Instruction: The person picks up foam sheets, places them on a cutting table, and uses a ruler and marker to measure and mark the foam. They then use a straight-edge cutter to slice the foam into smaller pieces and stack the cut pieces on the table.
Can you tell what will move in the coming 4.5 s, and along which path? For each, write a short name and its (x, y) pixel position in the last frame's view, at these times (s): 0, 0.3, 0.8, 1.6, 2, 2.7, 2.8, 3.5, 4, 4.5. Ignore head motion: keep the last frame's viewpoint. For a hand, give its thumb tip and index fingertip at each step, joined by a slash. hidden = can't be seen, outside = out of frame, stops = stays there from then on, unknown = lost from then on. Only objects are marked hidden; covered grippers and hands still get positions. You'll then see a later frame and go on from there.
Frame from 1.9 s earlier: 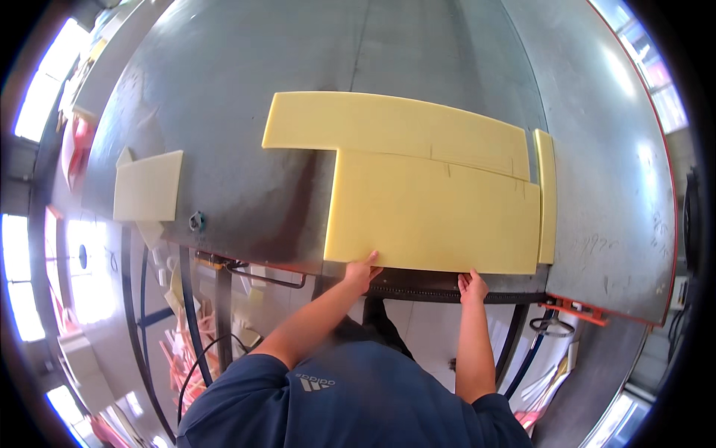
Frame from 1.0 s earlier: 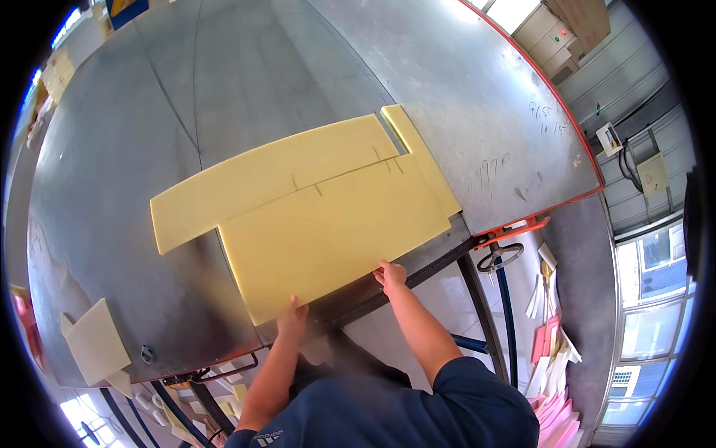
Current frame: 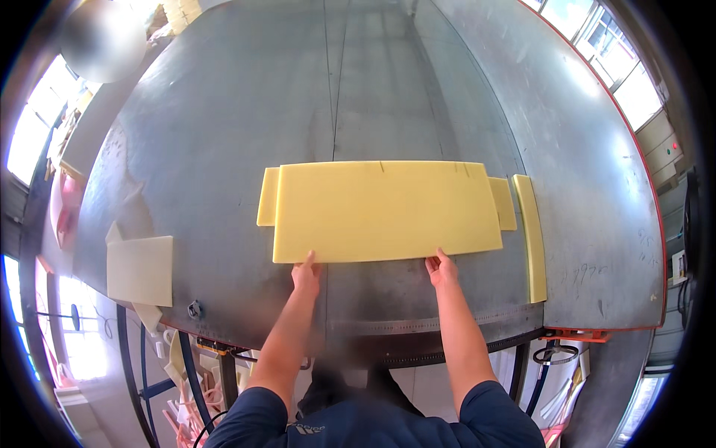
wide yellow foam sheet: (386, 211) (389, 218) (386, 220) (321, 306) (137, 270) (125, 168) (142, 173) (164, 199) (153, 198) (148, 259)
long yellow foam sheet: (501, 204) (501, 204) (413, 200) (320, 272) (137, 232) (141, 273) (162, 270) (181, 269) (160, 269) (137, 164)
narrow yellow foam strip: (531, 237) (531, 237) (532, 239) (387, 299) (146, 332) (110, 173) (130, 162) (230, 198) (227, 206) (218, 207)
left hand: (313, 253)/(308, 251) (273, 229)/(245, 234) (266, 244)/(258, 233) (222, 357)/(206, 341) (111, 375)/(97, 348) (148, 253)/(147, 254) (164, 244)/(164, 249) (182, 258)/(185, 260) (156, 250)/(161, 259) (122, 332)/(125, 317)
right hand: (439, 249)/(438, 248) (445, 270)/(445, 271) (524, 293)/(533, 298) (385, 365)/(379, 342) (165, 355)/(155, 324) (118, 221)/(105, 213) (149, 207)/(135, 200) (270, 247)/(258, 239) (244, 259)/(249, 237) (173, 190)/(171, 204)

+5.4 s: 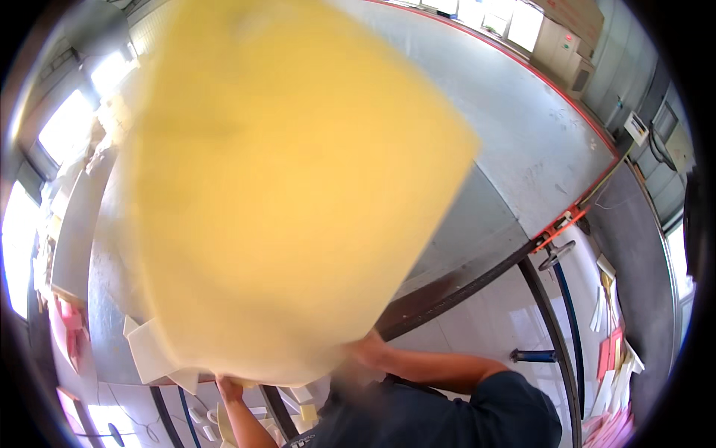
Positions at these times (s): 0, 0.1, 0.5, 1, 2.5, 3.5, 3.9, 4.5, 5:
wide yellow foam sheet: (285, 185) (372, 209) (388, 278) (416, 299) (442, 255) (418, 246) (418, 246) (399, 257) (396, 270)
long yellow foam sheet: (235, 349) (249, 360) (381, 236) (377, 233) (353, 207) stops
long white foam strip: (182, 375) (182, 375) (182, 375) (182, 375) (183, 375) (112, 395) (448, 150) (489, 168) (467, 182)
left hand: (222, 367)/(223, 355) (240, 348)/(235, 335) (281, 297)/(277, 294) (281, 266)/(276, 265) (196, 372)/(192, 386) (142, 397)/(141, 405) (501, 278)/(490, 276) (452, 245)/(438, 225) (446, 247)/(435, 229)
right hand: (334, 349)/(328, 326) (374, 317)/(374, 295) (426, 296)/(429, 289) (450, 317)/(454, 312) (466, 277)/(473, 281) (359, 288)/(357, 269) (489, 264)/(506, 238) (516, 210)/(514, 209) (502, 228)/(498, 237)

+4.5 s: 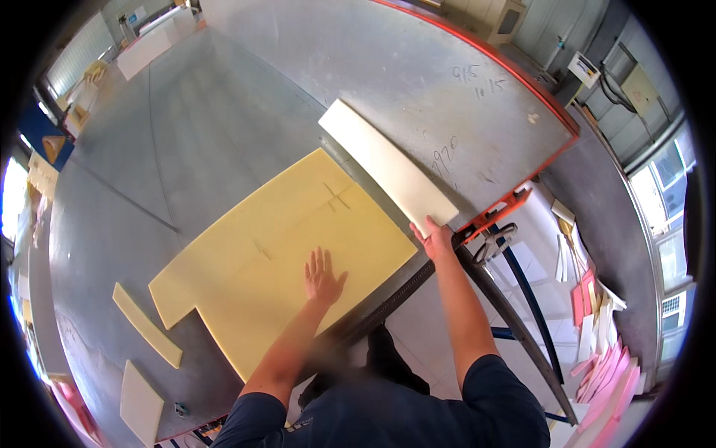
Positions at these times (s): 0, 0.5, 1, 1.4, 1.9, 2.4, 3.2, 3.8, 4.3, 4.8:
wide yellow foam sheet: (308, 274) (306, 290) stops
long white foam strip: (389, 166) (371, 180) (369, 171) (365, 173) (368, 171) (366, 169) (369, 179) (368, 176) (371, 173) (402, 150)
left hand: (346, 273)/(327, 250) (346, 270)/(329, 250) (354, 254)/(340, 235) (353, 256)/(338, 237) (343, 224)/(328, 205) (337, 213)/(322, 196) (367, 193)/(352, 185) (375, 194)/(356, 187) (365, 249)/(356, 243) (289, 280)/(276, 280)
right hand: (429, 217)/(428, 213) (420, 230)/(416, 241) (395, 211)/(394, 195) (392, 212)/(388, 195) (367, 220)/(365, 200) (362, 224)/(361, 202) (412, 231)/(412, 240) (417, 227)/(415, 235) (414, 226)/(420, 230) (453, 221)/(450, 219)

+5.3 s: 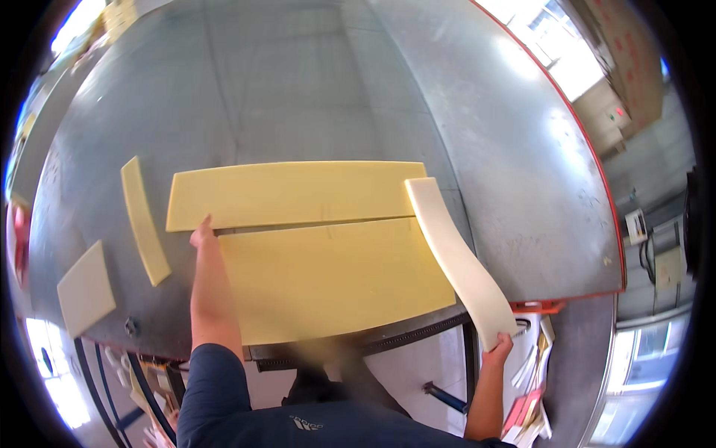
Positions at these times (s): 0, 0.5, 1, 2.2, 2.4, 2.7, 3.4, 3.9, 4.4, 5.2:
wide yellow foam sheet: (336, 280) (336, 280) (336, 280) (364, 229) (342, 238) (268, 268) (65, 239) (91, 243) stops
long yellow foam sheet: (296, 193) (305, 190) (309, 168) (324, 283) (316, 286) (280, 310) (78, 263) (103, 266) stops
long white foam strip: (461, 260) (473, 261) (534, 262) (425, 317) (437, 308) (434, 265) (347, 246) (467, 275) (303, 270) (334, 267)
left hand: (211, 212)/(205, 224) (260, 226)/(260, 202) (238, 195)/(245, 180) (297, 324)/(297, 307) (273, 308)/(277, 303) (235, 324)/(228, 317) (62, 320)/(67, 317) (179, 301)/(181, 293) (234, 292)/(238, 290) (204, 283)/(206, 274)
right hand: (500, 333)/(501, 323) (509, 340)/(514, 325) (545, 336)/(554, 320) (474, 348)/(475, 350) (503, 347)/(506, 337) (561, 314)/(560, 307) (450, 276)/(449, 261) (485, 341)/(512, 310) (262, 329)/(265, 306) (397, 265)/(398, 258)

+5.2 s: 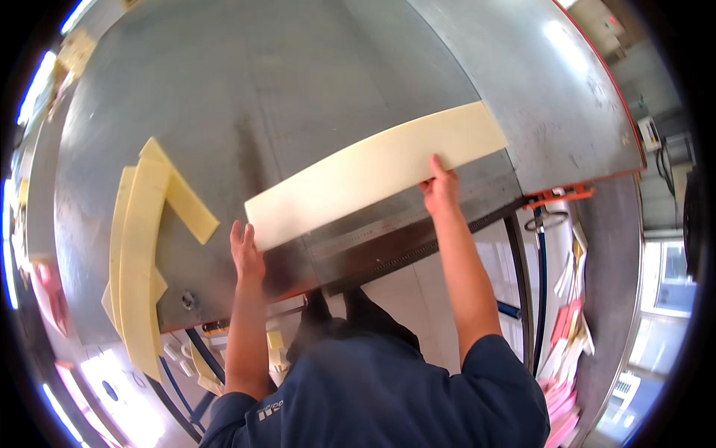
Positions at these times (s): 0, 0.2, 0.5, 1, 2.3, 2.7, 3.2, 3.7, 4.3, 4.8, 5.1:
long white foam strip: (375, 171) (368, 193) (364, 193) (365, 194) (360, 202) (362, 202) (360, 202) (363, 209) (364, 208) (363, 207) (369, 206)
left hand: (248, 227)/(246, 221) (278, 234)/(270, 223) (271, 237)/(265, 229) (268, 235)/(261, 232) (262, 248)/(255, 242) (267, 247)/(260, 241) (263, 246)/(259, 241) (266, 247)/(260, 243) (310, 262)/(302, 255) (316, 254)/(310, 254) (291, 278)/(283, 283)
right hand: (435, 155)/(433, 151) (416, 188)/(415, 196) (409, 198)/(404, 208) (403, 201)/(399, 204) (394, 208)/(390, 212) (394, 208)/(391, 211) (392, 208)/(388, 211) (389, 206)/(399, 192) (379, 216)/(386, 197) stops

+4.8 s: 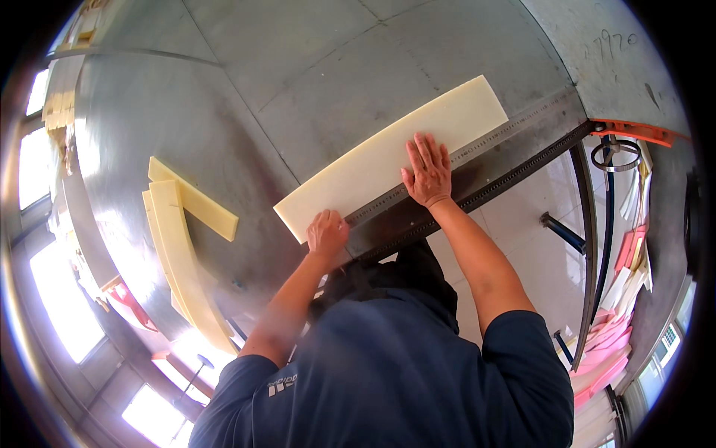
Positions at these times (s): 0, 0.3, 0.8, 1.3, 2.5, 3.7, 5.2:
long white foam strip: (389, 159) (395, 157) (402, 150) (401, 147) (385, 158) (397, 182) (388, 149)
left hand: (344, 222)/(338, 224) (323, 253)/(315, 261) (302, 231)/(281, 216) (294, 225)/(276, 214) (298, 228)/(283, 219) (302, 246)/(288, 236) (306, 219)/(296, 217)
right hand: (408, 168)/(412, 142) (410, 170)/(415, 143) (402, 170)/(408, 144) (401, 169)/(407, 144) (404, 167)/(408, 145) (414, 191)/(422, 171) (411, 102)/(411, 103)

